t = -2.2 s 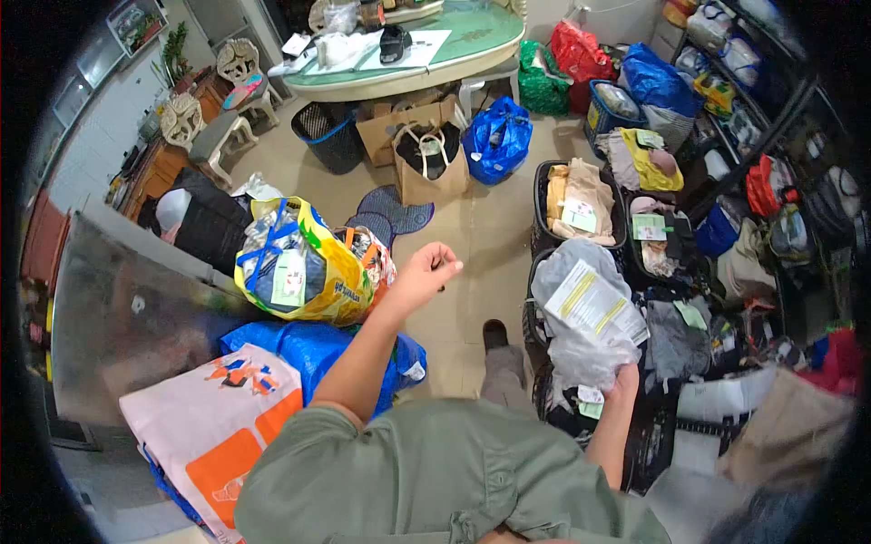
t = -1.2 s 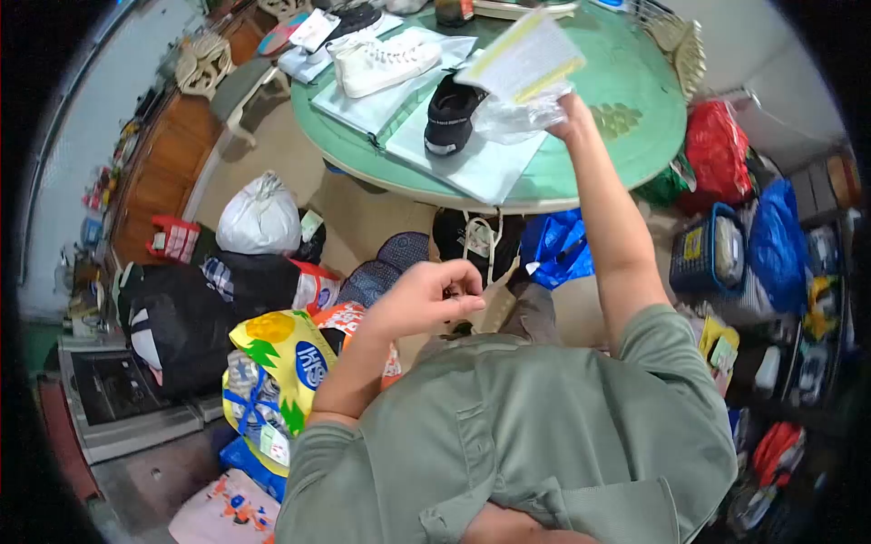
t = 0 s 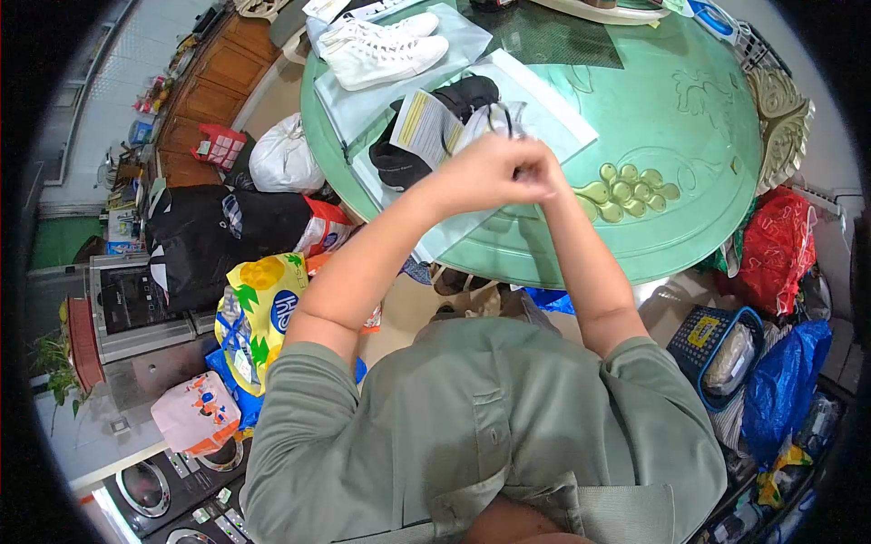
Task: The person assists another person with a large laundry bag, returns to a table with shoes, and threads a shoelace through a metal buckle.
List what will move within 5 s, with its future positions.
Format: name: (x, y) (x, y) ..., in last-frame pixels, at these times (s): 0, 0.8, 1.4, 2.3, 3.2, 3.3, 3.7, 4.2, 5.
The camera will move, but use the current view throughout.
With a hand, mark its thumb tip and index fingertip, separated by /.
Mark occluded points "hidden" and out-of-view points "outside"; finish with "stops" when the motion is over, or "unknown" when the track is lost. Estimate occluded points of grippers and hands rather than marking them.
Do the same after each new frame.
black shoelace: (501, 120) (479, 137) (481, 139) hidden hidden hidden hidden hidden hidden
small metal buckle: hidden hidden (529, 173) hidden (239, 477) (236, 483) hidden hidden hidden
left hand: (547, 196)/(534, 184) (453, 209)/(463, 190) (427, 161)/(414, 134) (389, 452)/(383, 455) (367, 500)/(373, 500) (360, 503)/(367, 502) (304, 506)/(309, 507) (238, 468)/(241, 468) (215, 435)/(218, 435)
right hand: (514, 138)/(511, 136) (500, 156)/(496, 139) (529, 162)/(523, 154) (304, 394)/(297, 393) (235, 478)/(236, 477) (232, 483)/(234, 483) (225, 468)/(228, 469) (210, 434)/(211, 433) (193, 347)/(195, 345)

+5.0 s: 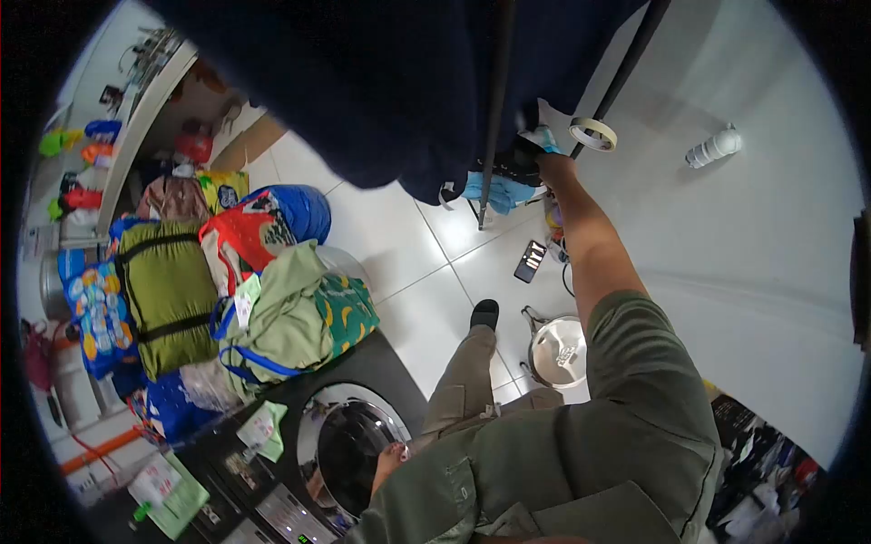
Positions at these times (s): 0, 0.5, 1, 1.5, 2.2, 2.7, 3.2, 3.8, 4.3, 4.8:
unlaced black sneaker: (524, 156) (616, 342) (630, 531) (751, 456) (843, 368) hidden hidden hidden hidden hidden
small metal buckle: hidden hidden hidden hidden hidden hidden hidden hidden (845, 333) (797, 405)
left hand: (407, 449)/(408, 447) (421, 388)/(420, 387) (570, 428)/(562, 418) (754, 441)/(736, 442) (843, 369)/(842, 361) unknown
right hand: (539, 166)/(540, 165) (618, 385)/(626, 378) (630, 528)/(629, 527) (751, 474)/(750, 472) unknown

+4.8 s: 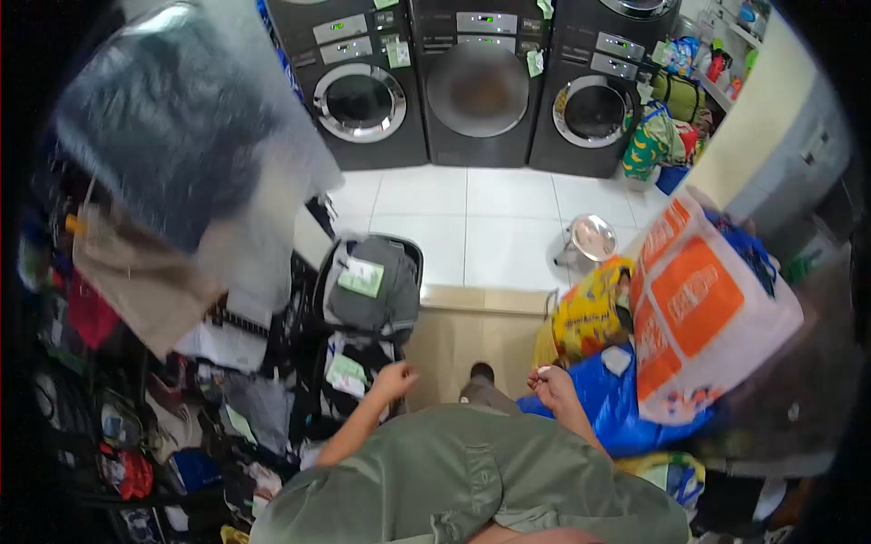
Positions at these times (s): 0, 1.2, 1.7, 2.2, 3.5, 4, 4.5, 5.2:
small metal buckle: (542, 371) hidden (665, 145) (722, 152) hidden hidden hidden hidden
left hand: (418, 378)/(413, 370) (535, 128)/(530, 130) (626, 131)/(625, 134) (695, 145)/(694, 146) (709, 164)/(707, 167) (732, 195)/(731, 198) (683, 173)/(681, 180) (647, 205)/(644, 211)
right hand: (543, 377)/(542, 375) (623, 123)/(626, 124) (663, 144)/(663, 146) (723, 153)/(723, 153) (722, 104)/(720, 103) (714, 151)/(709, 153) (693, 134)/(692, 134) (598, 107)/(595, 110)

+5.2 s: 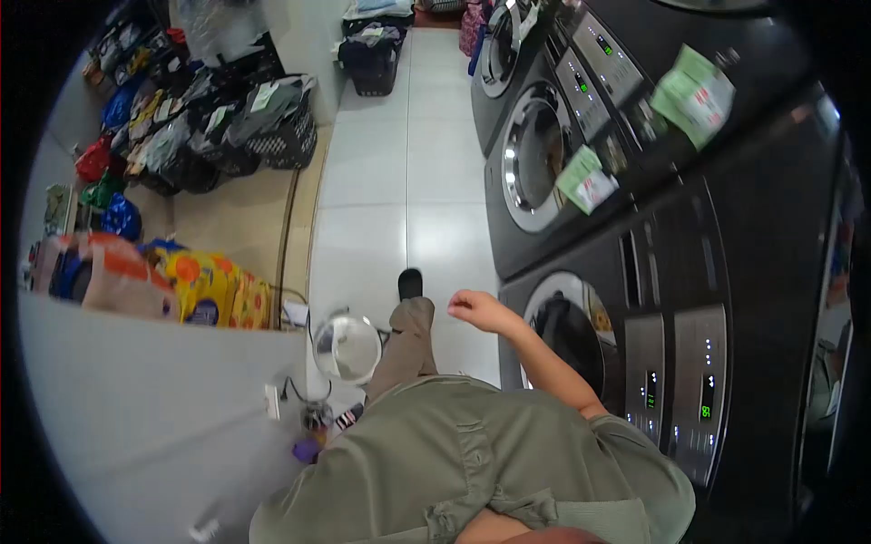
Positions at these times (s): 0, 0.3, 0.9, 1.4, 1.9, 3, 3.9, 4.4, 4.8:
left hand: (343, 425)/(339, 418) (330, 256)/(326, 258) (367, 119)/(363, 125) (396, 24)/(395, 28) outside outside stops
right hand: (451, 310)/(452, 309) (484, 201)/(491, 205) (465, 30)/(469, 35) (464, 4)/(466, 7) outside outside stops

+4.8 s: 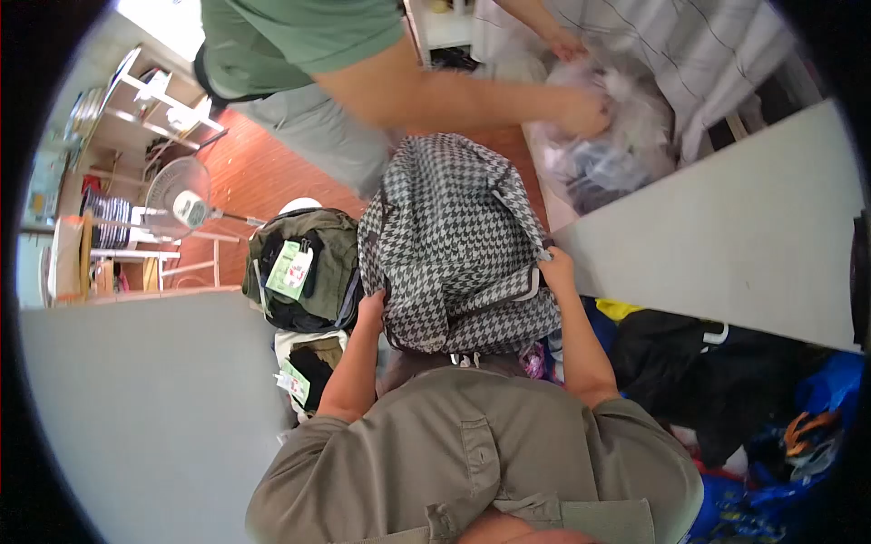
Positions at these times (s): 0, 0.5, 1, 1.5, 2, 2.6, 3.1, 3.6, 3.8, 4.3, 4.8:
large houndstooth laundry bag: (456, 245) (459, 247) (456, 232) (467, 87) (467, 87) (467, 87) (467, 87) (467, 87) (467, 87) (467, 87) (469, 107)
white curtain with black line pattern: (680, 54) (680, 54) (680, 54) (680, 54) (680, 54) (680, 54) outside outside outside outside hidden
left hand: (385, 290)/(385, 291) (399, 312)/(407, 320) (393, 267)/(400, 269) (383, 263)/(390, 254) (459, 202)/(459, 197) (672, 110)/(675, 110) outside (538, 9)/(538, 15) (456, 64)/(450, 73) outside outside
right hand: (539, 263)/(545, 251) (553, 288)/(568, 277) (561, 225)/(552, 227) (637, 28)/(669, 25) (781, 175)/(802, 187) (741, 112)/(765, 116) (746, 97)/(745, 98) outside outside outside (538, 60)/(545, 66)

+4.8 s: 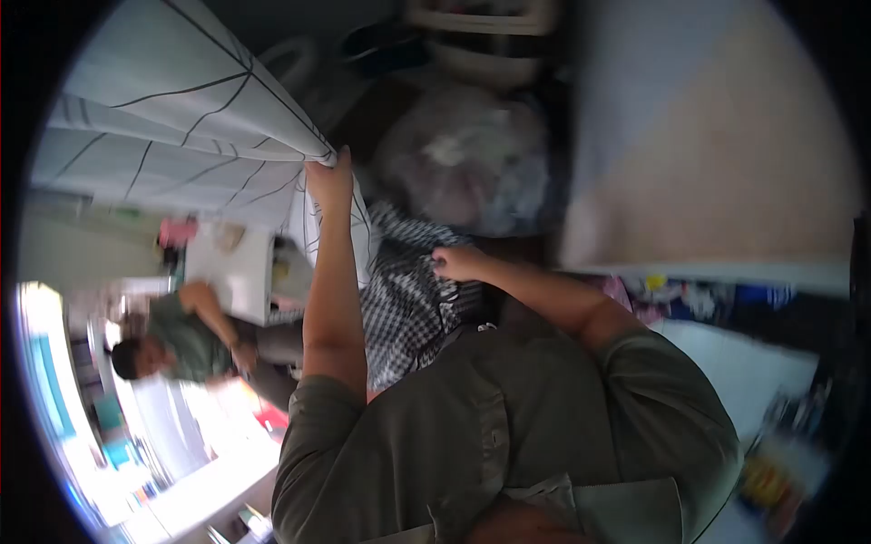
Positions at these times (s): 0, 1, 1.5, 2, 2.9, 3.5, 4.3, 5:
white curtain with black line pattern: (204, 122) (538, 87) hidden hidden hidden hidden hidden hidden
left hand: (343, 146)/(316, 145) (633, 343)/(628, 332) (730, 372)/(730, 363) (776, 388)/(774, 382) (801, 421)/(800, 418) (770, 481)/(769, 479) outside unknown
right hand: (436, 272)/(435, 258) (632, 482)/(628, 477) (677, 459)/(671, 458) (738, 458)/(733, 457) (750, 470)/(748, 468) (738, 505)/(735, 504) outside outside

